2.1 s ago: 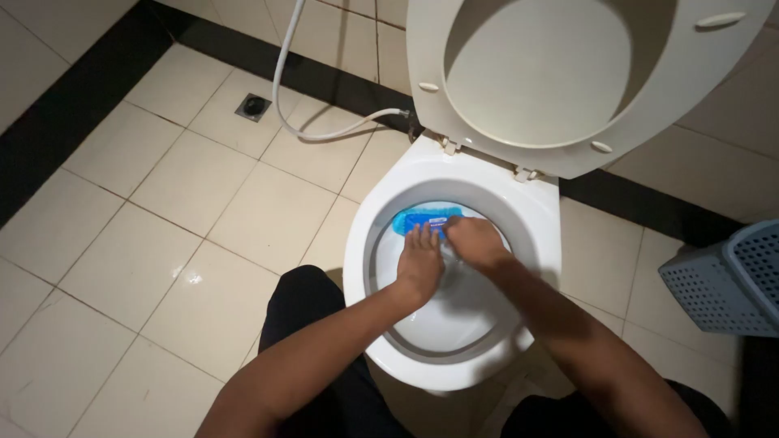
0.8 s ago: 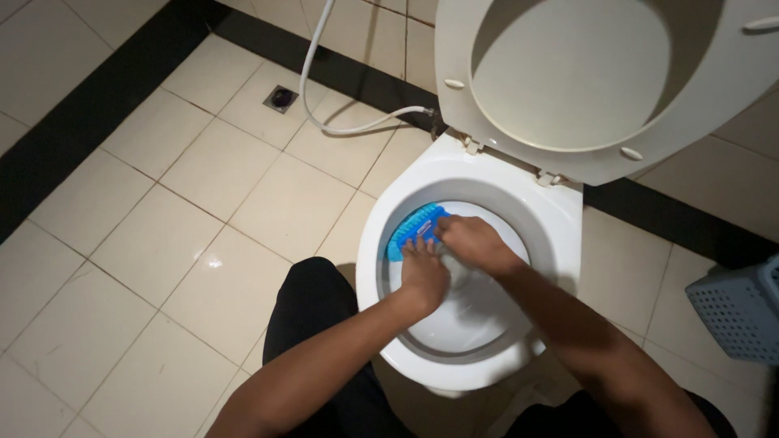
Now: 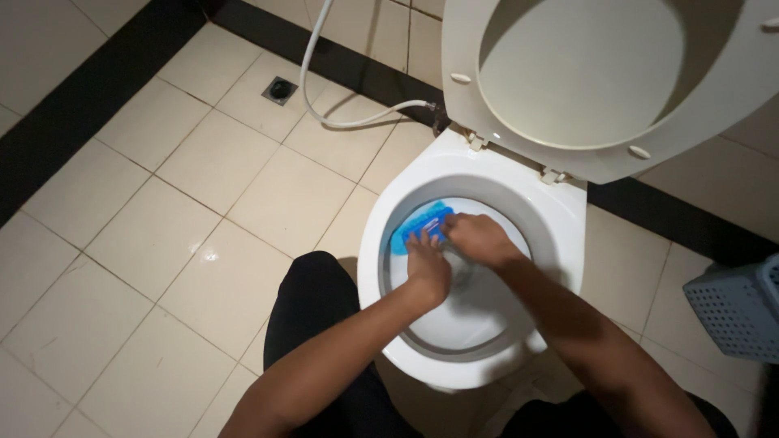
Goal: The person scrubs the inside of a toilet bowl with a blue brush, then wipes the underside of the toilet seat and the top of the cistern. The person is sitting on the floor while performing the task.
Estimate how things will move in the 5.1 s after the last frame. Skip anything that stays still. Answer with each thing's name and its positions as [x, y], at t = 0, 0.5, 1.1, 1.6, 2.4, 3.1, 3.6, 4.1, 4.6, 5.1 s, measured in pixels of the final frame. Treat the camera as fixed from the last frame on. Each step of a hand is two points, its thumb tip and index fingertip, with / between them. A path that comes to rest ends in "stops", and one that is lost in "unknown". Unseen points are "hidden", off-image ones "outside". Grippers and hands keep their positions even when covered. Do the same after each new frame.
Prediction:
blue scrub brush: [422, 227] [416, 237] [414, 235] [448, 224] [483, 247] [490, 295] [440, 305] [430, 304] [442, 309] [452, 307]
left hand: [440, 275]/[438, 255] [436, 283]/[432, 259] [433, 278]/[430, 263] [448, 258]/[447, 227] [472, 276]/[479, 243] [462, 295]/[464, 287] [436, 283]/[440, 285] [440, 283]/[437, 285] [446, 288]/[441, 289] [446, 290]/[441, 295]
right hand: [450, 235]/[451, 232] [445, 246]/[441, 242] [444, 244]/[440, 240] [475, 237]/[476, 238] [495, 249]/[499, 251] [481, 282]/[488, 280] [452, 297]/[469, 297] [453, 292]/[457, 294] [465, 292]/[468, 294] [471, 288]/[476, 289]

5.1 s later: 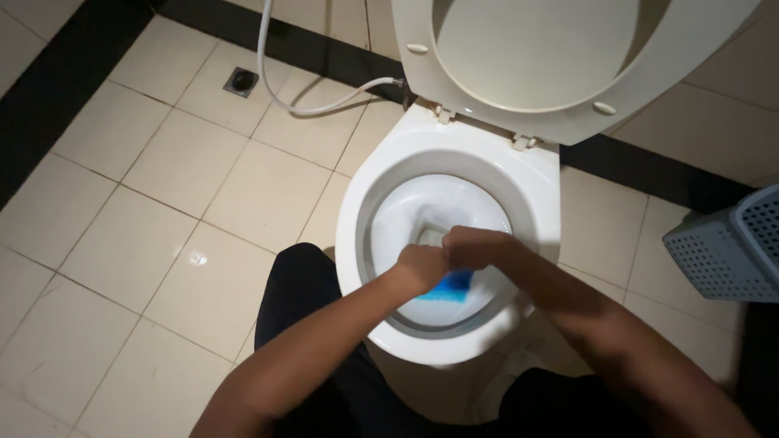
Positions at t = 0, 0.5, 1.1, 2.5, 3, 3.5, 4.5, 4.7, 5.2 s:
blue scrub brush: [443, 283] [421, 280] [414, 270] [426, 278] [423, 274] [443, 284] [444, 287] [446, 282] [446, 281]
right hand: [460, 263]/[465, 264] [449, 266]/[452, 265] [444, 262]/[448, 263] [445, 273]/[450, 263] [436, 273]/[442, 266] [456, 274]/[460, 267] [456, 274]/[468, 272] [460, 268]/[470, 266] [470, 265]/[475, 265]

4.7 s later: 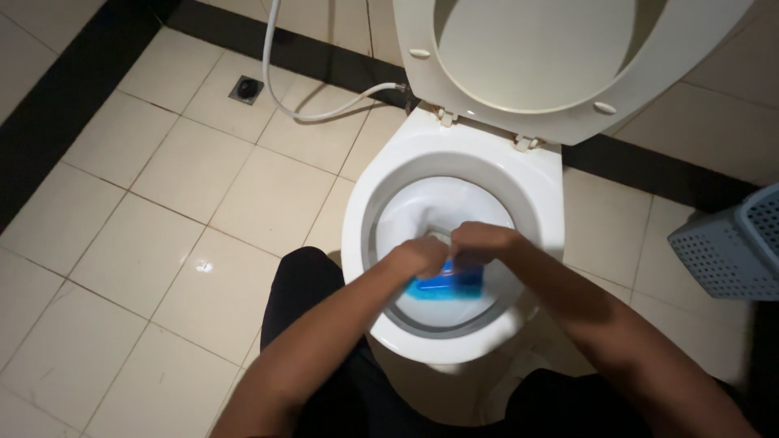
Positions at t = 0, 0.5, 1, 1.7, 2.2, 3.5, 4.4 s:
blue scrub brush: [447, 280] [447, 279] [435, 284] [407, 266] [396, 211] [398, 198] [417, 187]
left hand: [426, 266]/[434, 264] [435, 264]/[440, 265] [422, 271]/[427, 267] [422, 256]/[420, 256] [409, 223]/[411, 223] [409, 221]/[412, 229] [421, 208]/[418, 216]
right hand: [461, 266]/[471, 263] [471, 262]/[475, 262] [458, 277]/[465, 271] [435, 272]/[438, 260] [427, 211]/[431, 214] [429, 206]/[431, 208] [438, 202]/[438, 205]

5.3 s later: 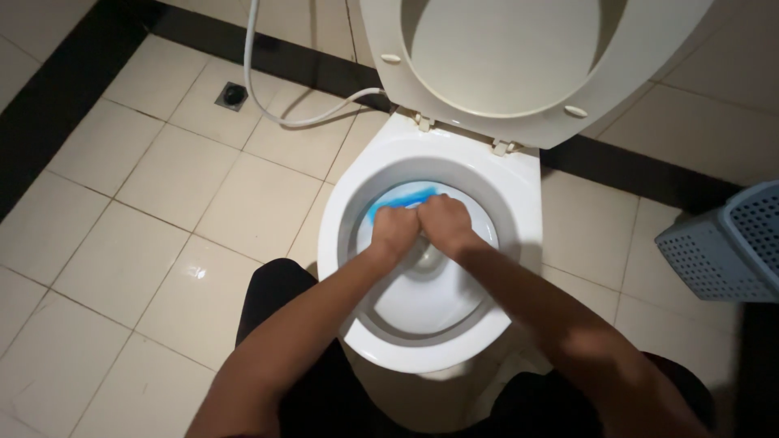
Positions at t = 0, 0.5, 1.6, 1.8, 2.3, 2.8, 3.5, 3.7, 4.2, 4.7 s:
blue scrub brush: [404, 204] [429, 197] [395, 204] [410, 197] [406, 201] [451, 218] [464, 245] [469, 261] [463, 258] [423, 284]
left hand: [408, 224]/[410, 232] [428, 217]/[423, 222] [401, 226]/[402, 233] [412, 218]/[410, 224] [404, 224]/[406, 230] [437, 226]/[439, 227] [443, 242]/[452, 238] [443, 257]/[444, 254] [442, 256]/[445, 251] [422, 269]/[424, 268]
right hand: [432, 220]/[430, 223] [448, 217]/[445, 216] [424, 218]/[422, 217] [431, 214]/[429, 216] [428, 217]/[430, 219] [468, 224]/[468, 223] [465, 234]/[467, 229] [466, 255]/[470, 244] [462, 250]/[465, 237] [436, 282]/[444, 277]

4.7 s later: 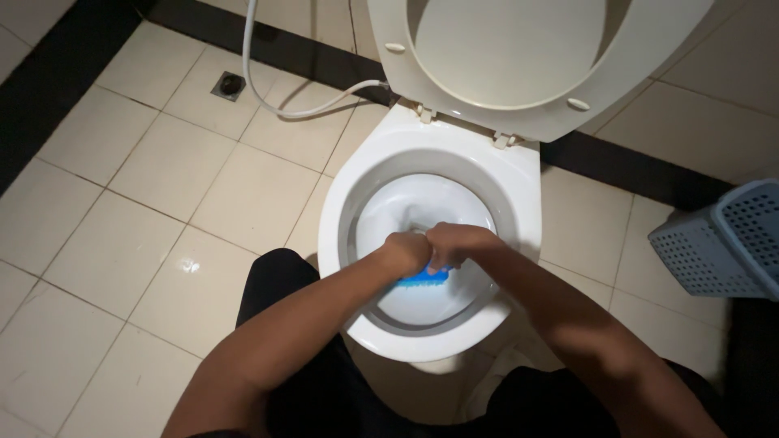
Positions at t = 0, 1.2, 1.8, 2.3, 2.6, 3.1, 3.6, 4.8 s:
blue scrub brush: [420, 275] [413, 288] [414, 284] [434, 275] [417, 276] [380, 230] [379, 221] [410, 189]
left hand: [419, 261]/[420, 260] [399, 281]/[420, 272] [413, 268]/[415, 263] [414, 266]/[415, 264] [413, 259]/[417, 256] [403, 250]/[393, 236] [401, 250]/[392, 237] [415, 213]/[413, 214]
right hand: [433, 273]/[440, 268] [429, 274]/[437, 268] [429, 271]/[436, 268] [447, 260]/[453, 248] [432, 267]/[440, 259] [412, 224]/[415, 227] [413, 220]/[413, 220] [439, 203]/[440, 200]

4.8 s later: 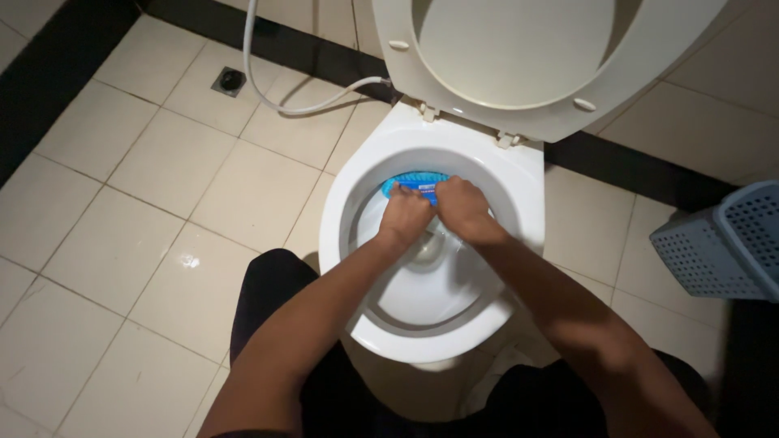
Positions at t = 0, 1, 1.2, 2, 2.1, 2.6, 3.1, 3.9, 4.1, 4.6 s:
blue scrub brush: [416, 187] [449, 200] [461, 215] [467, 267] [457, 276] [417, 276] [430, 275] [392, 205] [394, 201] [414, 198]
left hand: [420, 212]/[418, 213] [433, 213]/[433, 221] [445, 223]/[445, 226] [441, 257]/[445, 256] [431, 265]/[437, 261] [425, 262]/[420, 260] [414, 261]/[421, 260] [413, 238]/[406, 229] [409, 233]/[406, 229] [413, 219]/[414, 227]
right hand: [446, 202]/[446, 200] [463, 221]/[470, 217] [475, 223]/[477, 219] [461, 259]/[468, 246] [452, 268]/[472, 262] [431, 274]/[444, 273] [441, 268]/[459, 268] [426, 215]/[428, 212] [426, 215]/[430, 213] [436, 215]/[440, 210]

